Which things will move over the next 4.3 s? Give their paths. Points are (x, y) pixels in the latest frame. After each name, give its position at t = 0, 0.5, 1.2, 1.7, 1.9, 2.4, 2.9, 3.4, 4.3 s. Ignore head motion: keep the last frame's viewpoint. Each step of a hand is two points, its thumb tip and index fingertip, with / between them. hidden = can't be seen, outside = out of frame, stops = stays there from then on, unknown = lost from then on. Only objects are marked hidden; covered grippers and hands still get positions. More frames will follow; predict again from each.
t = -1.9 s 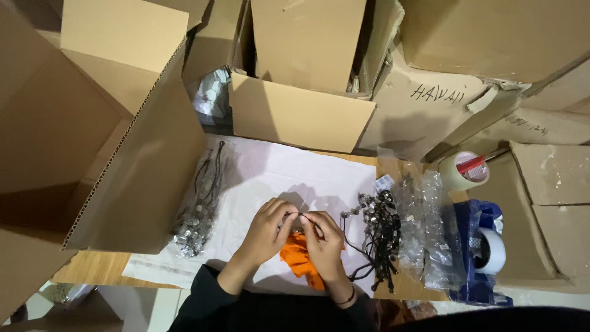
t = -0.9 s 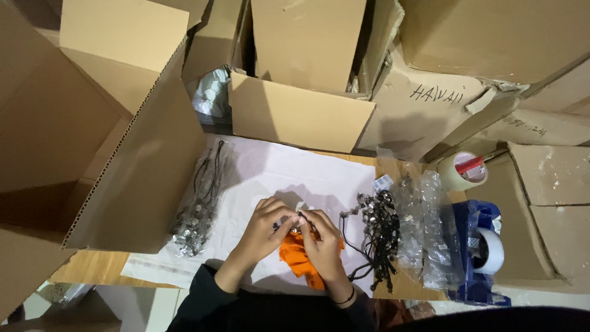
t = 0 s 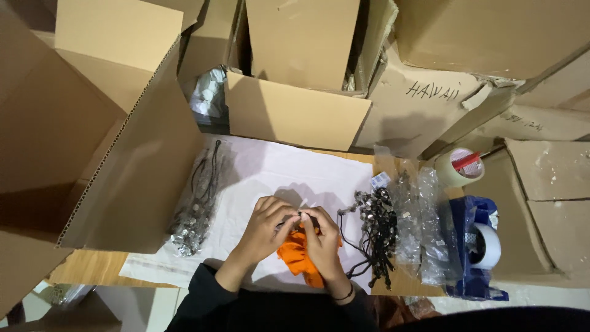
orange cloth: (297, 255) (297, 255) (297, 255) (297, 255) (294, 254) (303, 225) (277, 226) (296, 224) (289, 227)
black cord necklace with metal beads: (297, 227) (298, 227) (298, 226) (290, 228) (284, 230) (274, 209) (279, 192) (287, 200) (288, 198)
left hand: (297, 218)/(297, 217) (297, 217)/(300, 214) (295, 214)/(297, 213) (273, 203)/(277, 200) (260, 199)/(262, 195) (268, 200)/(269, 194) (277, 211)/(277, 199) (290, 214)/(288, 214) (283, 209)/(285, 220)
right hand: (305, 214)/(298, 214) (303, 215)/(295, 218) (298, 215)/(297, 213) (320, 207)/(329, 201) (287, 231)/(290, 226) (324, 207)/(328, 212) (289, 221)/(274, 199) (311, 212)/(307, 199) (301, 204)/(299, 195)

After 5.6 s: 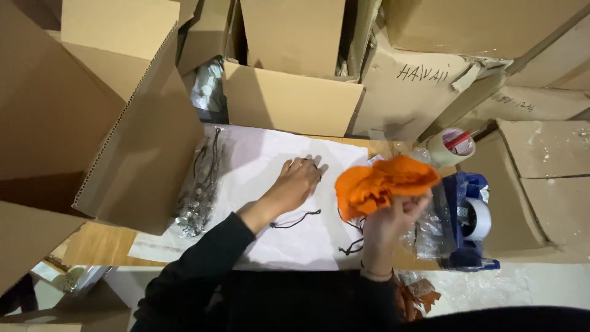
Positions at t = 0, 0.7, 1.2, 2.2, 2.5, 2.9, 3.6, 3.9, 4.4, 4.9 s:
orange cloth: (383, 184) (356, 192) (307, 193) (320, 186) (305, 188) (303, 181) (312, 190) (331, 186) (303, 192) (311, 187)
black cord necklace with metal beads: (279, 224) (273, 223) (289, 215) (296, 205) (289, 213) (291, 201) (291, 212) (287, 216) (285, 218) (289, 212)
left hand: (312, 188)/(320, 175) (316, 169)/(317, 169) (298, 188)/(302, 187) (297, 184)/(302, 190) (297, 188)/(307, 183) (298, 188)/(296, 194) (301, 188)/(305, 191) (298, 184)/(303, 184) (298, 188)/(294, 198) (297, 181)/(301, 186)
right hand: (390, 187)/(424, 179) (374, 189)/(377, 175) (315, 186)/(314, 176) (334, 189)/(340, 169) (306, 197)/(313, 175) (307, 184)/(306, 181) (316, 190)/(325, 185) (354, 181)/(356, 175) (316, 191)/(315, 200) (320, 187)/(315, 184)

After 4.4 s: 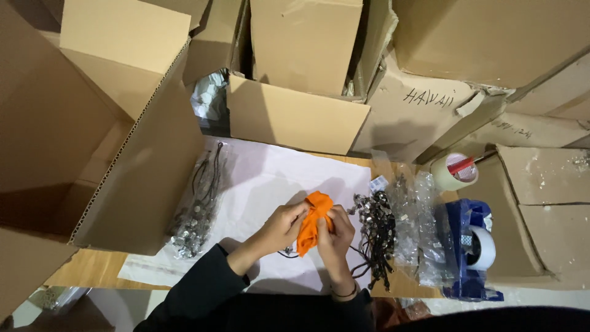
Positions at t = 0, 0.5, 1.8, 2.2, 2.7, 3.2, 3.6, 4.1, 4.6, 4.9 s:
orange cloth: (313, 219) (321, 216) (306, 227) (312, 228) (311, 234) (306, 237) (309, 236) (313, 239) (312, 236) (304, 234)
left hand: (307, 213)/(302, 223) (305, 205)/(309, 210) (308, 211)/(312, 204) (296, 215)/(311, 209) (313, 220)/(316, 212) (306, 212)/(313, 210) (308, 210)/(316, 204) (316, 222)/(321, 218) (312, 222)/(318, 219) (300, 204)/(302, 203)
right hand: (324, 216)/(324, 226) (329, 213)/(323, 209) (314, 216)/(309, 204) (322, 217)/(317, 212) (323, 221)/(328, 216) (316, 217)/(315, 228) (318, 220)/(322, 207) (321, 228)/(326, 214) (320, 229)/(320, 221) (312, 225)/(315, 217)

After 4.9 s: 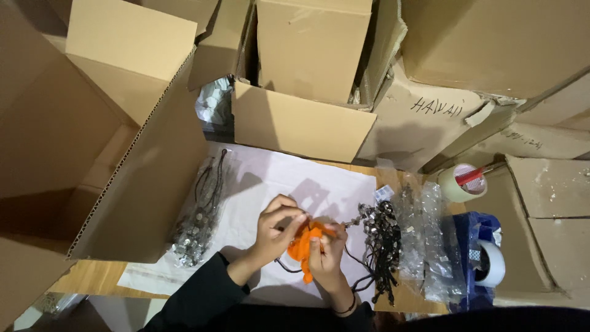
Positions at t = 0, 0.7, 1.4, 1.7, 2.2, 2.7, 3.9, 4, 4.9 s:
orange cloth: (307, 245) (332, 229) (308, 223) (310, 242) (302, 247) (299, 246) (304, 235) (303, 236) (303, 243)
black cord necklace with metal beads: (290, 250) (301, 242) (293, 239) (294, 239) (295, 238) (293, 237) (294, 237) stops
left hand: (304, 216)/(306, 215) (300, 219)/(302, 221) (297, 223)/(305, 222) (301, 219)/(308, 215) (301, 222)/(304, 222) (283, 203)/(286, 209) (305, 223)/(307, 219) (302, 220)/(306, 220) (304, 219)/(305, 225)
right hand: (316, 237)/(319, 228) (342, 231)/(355, 219) (315, 231)/(312, 208) (311, 225)/(313, 239) (310, 229)/(300, 229) (304, 236)/(295, 235) (312, 230)/(316, 211) (311, 229)/(307, 214) (310, 232)/(303, 229)

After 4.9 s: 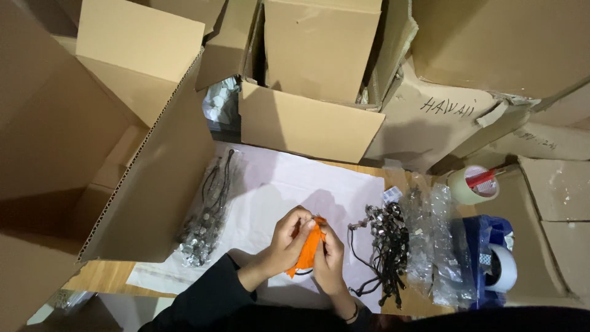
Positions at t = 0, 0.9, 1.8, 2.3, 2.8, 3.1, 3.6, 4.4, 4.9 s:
orange cloth: (309, 245) (333, 231) (322, 243) (322, 245) (305, 244) (316, 245) (318, 242) (314, 242) (300, 246)
black cord necklace with metal beads: (304, 240) (301, 243) (307, 250) (307, 251) (299, 258) (304, 257) (305, 256) (305, 254) (292, 234)
left hand: (311, 222)/(311, 228) (289, 204)/(294, 203) (321, 233)/(326, 227) (324, 236)/(328, 228) (309, 218)/(312, 216) (320, 229)/(322, 223) (316, 231)/(319, 226) (309, 223)/(313, 216) (269, 199)/(269, 193)
right hand: (316, 235)/(309, 231) (351, 235)/(355, 220) (334, 234)/(329, 247) (333, 232)/(323, 231) (310, 237)/(304, 226) (322, 233)/(312, 229) (323, 232)/(313, 237) (317, 234)/(308, 227) (305, 240)/(294, 237)

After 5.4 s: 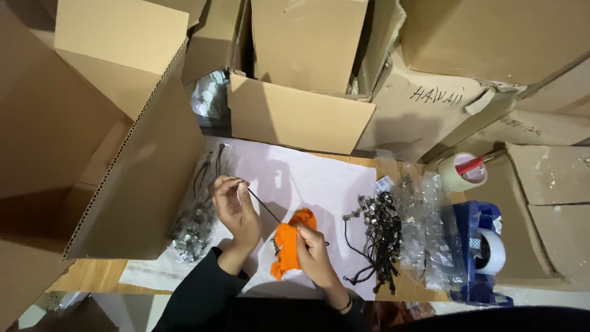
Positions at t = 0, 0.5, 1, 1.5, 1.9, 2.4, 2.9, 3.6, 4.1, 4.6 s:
orange cloth: (291, 243) (304, 239) (307, 245) (299, 243) (315, 229) (298, 236) (303, 239) (313, 236) (319, 225) (306, 238)
black cord necklace with metal beads: (280, 225) (306, 217) (315, 231) (303, 218) (290, 227) (298, 222) (302, 225) (303, 224) (298, 216) (303, 224)
left hand: (240, 187)/(241, 183) (292, 200)/(279, 175) (327, 236)/(311, 241) (308, 209)/(309, 208) (286, 196)/(290, 195) (296, 201)/(301, 203) (300, 206)/(302, 206) (315, 221)/(318, 218) (295, 202)/(297, 210) (306, 211)/(308, 215)
right hand: (297, 232)/(305, 246) (315, 224)/(310, 222) (318, 227)/(310, 229) (308, 222)/(303, 223) (332, 217)/(320, 205) (302, 227)/(302, 206) (316, 225)/(307, 222) (325, 220)/(320, 212) (347, 219)/(333, 200) (313, 224)/(310, 230)

